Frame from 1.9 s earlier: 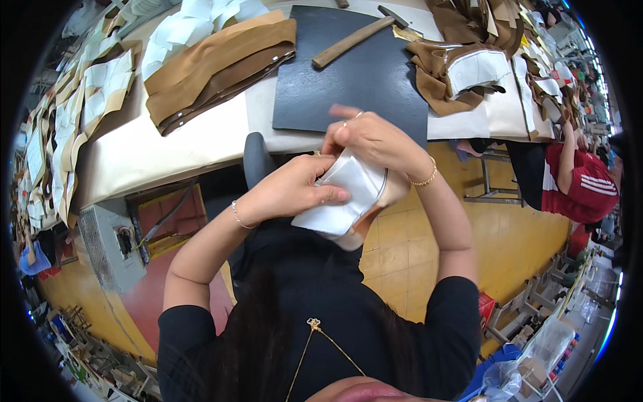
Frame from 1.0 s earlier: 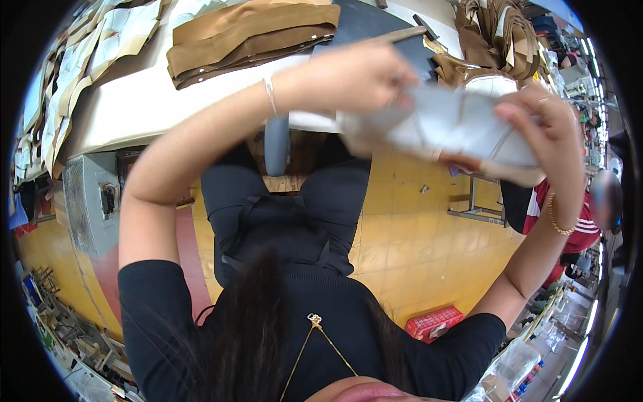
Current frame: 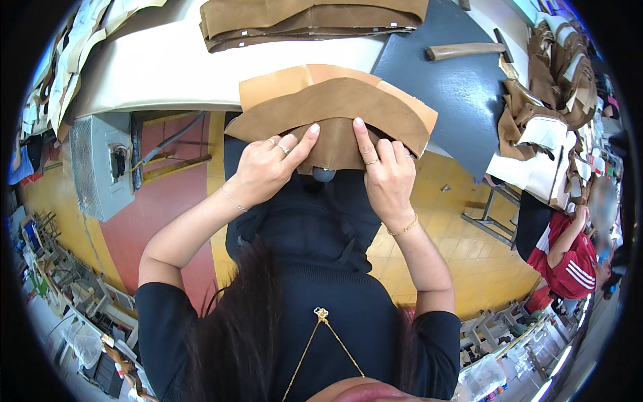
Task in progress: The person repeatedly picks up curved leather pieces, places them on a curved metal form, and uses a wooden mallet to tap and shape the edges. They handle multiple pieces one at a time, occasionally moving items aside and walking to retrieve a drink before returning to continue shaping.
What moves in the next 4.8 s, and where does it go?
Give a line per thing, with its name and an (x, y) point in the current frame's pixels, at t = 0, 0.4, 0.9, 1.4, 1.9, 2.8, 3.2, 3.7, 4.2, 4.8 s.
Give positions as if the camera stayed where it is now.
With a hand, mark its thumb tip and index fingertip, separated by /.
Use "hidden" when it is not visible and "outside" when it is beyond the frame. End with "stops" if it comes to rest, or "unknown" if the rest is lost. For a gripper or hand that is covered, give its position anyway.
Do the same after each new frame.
curved brown leather piece with white lining: (332, 116) (332, 117) (346, 115) (342, 118) (335, 116) (336, 111) (334, 114) (336, 108) (335, 101) (342, 112)
wooden-handled hammer: (470, 49) (470, 49) (470, 49) (495, 102) (385, 130) (379, 160) (393, 168) (384, 157) (379, 147) (388, 156)
left hand: (289, 154)/(315, 127) (309, 176)/(314, 121) (335, 159)/(335, 117) (344, 159)/(340, 84) (344, 160)/(332, 80) (348, 165)/(312, 102) (348, 165)/(309, 107) (363, 155)/(322, 104) (365, 145)/(324, 101) (362, 148)/(323, 109)
right hand: (373, 153)/(355, 119) (357, 153)/(349, 117) (479, 44)/(484, 28) (491, 110)/(502, 96) (407, 156)/(396, 117) (383, 183)/(383, 142) (393, 196)/(394, 157) (386, 189)/(385, 151) (379, 176)/(379, 140) (399, 184)/(398, 152)

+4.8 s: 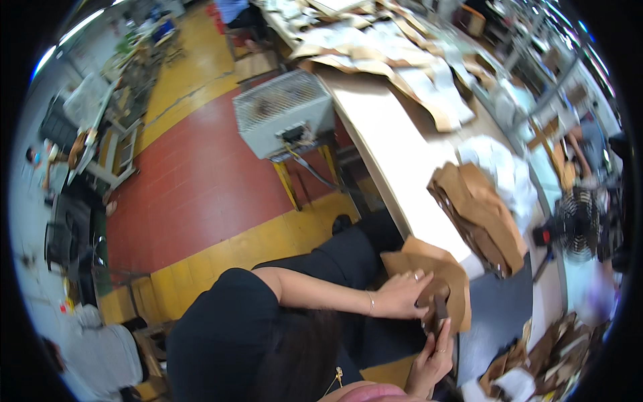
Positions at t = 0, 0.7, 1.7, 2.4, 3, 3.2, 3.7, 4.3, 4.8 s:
curved brown leather piece with white lining: (437, 281) (427, 280) (424, 282) (422, 283) (423, 279) (424, 279) (427, 282) stops
wooden-handled hammer: (439, 322) (414, 334) (444, 315) (424, 344) (459, 293) (457, 292) (430, 316) (483, 340) (483, 340)
left hand: (426, 308)/(429, 271) (415, 305)/(426, 266) (414, 308)/(426, 267) (410, 308)/(424, 267) (412, 306)/(422, 284) (410, 306)/(419, 282) (398, 304)/(417, 282) (417, 298)/(437, 276) (421, 292)/(441, 271)
right hand: (433, 339)/(449, 322) (411, 337)/(429, 323) (442, 323)/(458, 307) (413, 336)/(431, 327) (463, 310)/(467, 283) (461, 316)/(470, 286) (429, 333)/(439, 307) (471, 319)/(470, 316) (428, 292)/(447, 281)

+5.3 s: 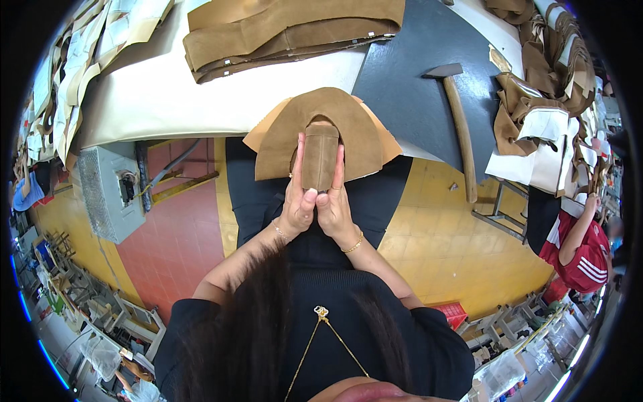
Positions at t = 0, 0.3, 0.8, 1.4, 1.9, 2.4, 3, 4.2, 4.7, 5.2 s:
curved brown leather piece with white lining: (321, 134) (324, 130) (321, 138) (299, 25) (307, 20) (312, 19) (298, 22) (376, 18) stops
small white sheet: hidden hidden hidden hidden outside outside (75, 180) (85, 176) stops
white-lined leather piece marked 10: (543, 126) (543, 126) (543, 126) (543, 126) (543, 126) (543, 126) (543, 126) (543, 126) (543, 126) (573, 142)
left hand: (313, 190)/(299, 137) (263, 187)/(255, 175) (226, 150)/(233, 136) (204, 43)/(191, 37) outside outside (76, 186)/(70, 186) (349, 10)/outside (487, 122)/(506, 113) (490, 121)/(502, 113)
right hand: (320, 196)/(338, 147) (361, 193)/(356, 186) (403, 151)/(395, 140) (393, 4)/(408, 1) (423, 18)/(414, 15) (417, 17)/(406, 16) (423, 19)/(416, 17) outside (507, 125)/(519, 117) (590, 165)/(587, 163)

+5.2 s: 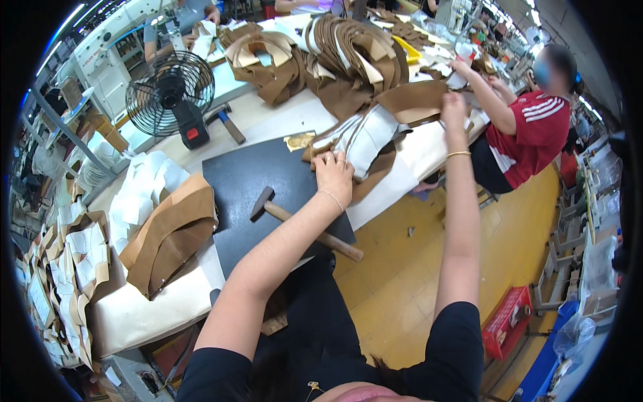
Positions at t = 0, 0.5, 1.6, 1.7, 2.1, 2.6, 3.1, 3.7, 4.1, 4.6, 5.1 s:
wooden-handled hammer: (316, 233) (316, 233) (293, 221) (291, 221) (385, 209) (348, 208) (332, 198) (330, 194) (325, 184) (320, 190) (312, 201)
white-lined leather piece marked 10: (414, 103) (536, 97) (178, 397) (177, 393) (225, 239) (253, 239) (276, 231) (280, 231) (279, 234) (279, 235) (269, 239)
left hand: (341, 182)/(347, 164) (351, 191)/(350, 165) (165, 345)/(149, 329) (165, 339)/(148, 319) (185, 231)/(196, 188) (223, 247)/(226, 233) (294, 186)/(292, 179) (297, 189)/(295, 187) (297, 190)/(293, 192) (291, 196)/(289, 190) (281, 204)/(280, 201)
right hand: (445, 92)/(444, 93) (537, 37)/(534, 30) (293, 221)/(298, 200) (290, 226)/(296, 206) (370, 208)/(372, 205) (343, 212)/(344, 192) (329, 201)/(327, 180) (328, 197)/(326, 176) (324, 187)/(319, 166) (318, 196)/(312, 173) (313, 208)/(306, 186)

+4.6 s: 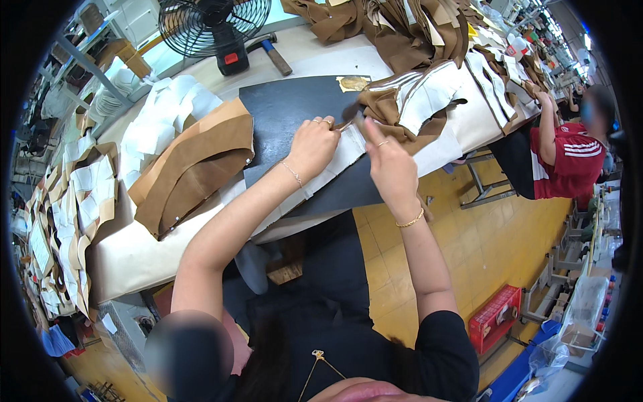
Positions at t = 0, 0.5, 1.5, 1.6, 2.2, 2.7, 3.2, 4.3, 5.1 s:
wooden-handled hammer: (372, 139) (360, 149) (374, 145) (373, 143) (370, 155) (361, 152) (354, 163) (347, 166) (365, 148)
white-lined leather piece marked 10: (320, 179) (309, 180) (318, 178) (318, 177) (319, 177) (323, 178) (324, 180) (318, 175) (330, 165)
left hand: (335, 139)/(333, 133) (324, 146)/(321, 143) (336, 146)/(336, 139) (333, 150)/(333, 145) (324, 150)/(324, 147) (323, 155)/(321, 151) (314, 158)/(314, 155) (298, 171)/(298, 162) (322, 152)/(318, 145)
right hand: (369, 144)/(367, 119) (361, 156)/(357, 131) (374, 153)/(373, 130) (376, 149)/(375, 125) (370, 162)/(366, 138) (358, 164)/(355, 137) (357, 168)/(352, 142) (345, 171)/(336, 142) (362, 157)/(360, 126)

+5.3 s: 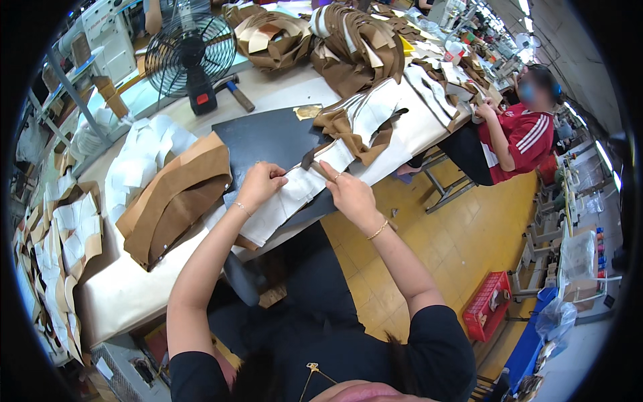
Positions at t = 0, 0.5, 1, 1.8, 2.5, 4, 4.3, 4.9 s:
wooden-handled hammer: (330, 178) (317, 174) (317, 179) (304, 178) (298, 199) (294, 207) (292, 209) (291, 199)
left hand: (285, 179)/(282, 173) (284, 185)/(283, 184) (281, 185)/(279, 183) (276, 197)/(273, 194) (265, 212)/(263, 208) (256, 215)/(255, 210) stops
right hand: (329, 182)/(322, 160) (317, 175)/(305, 156) (316, 186)/(303, 166) (308, 187)/(294, 164) (303, 206)/(286, 182) (294, 213)/(280, 190) (294, 214)/(280, 190) (294, 209)/(282, 182)

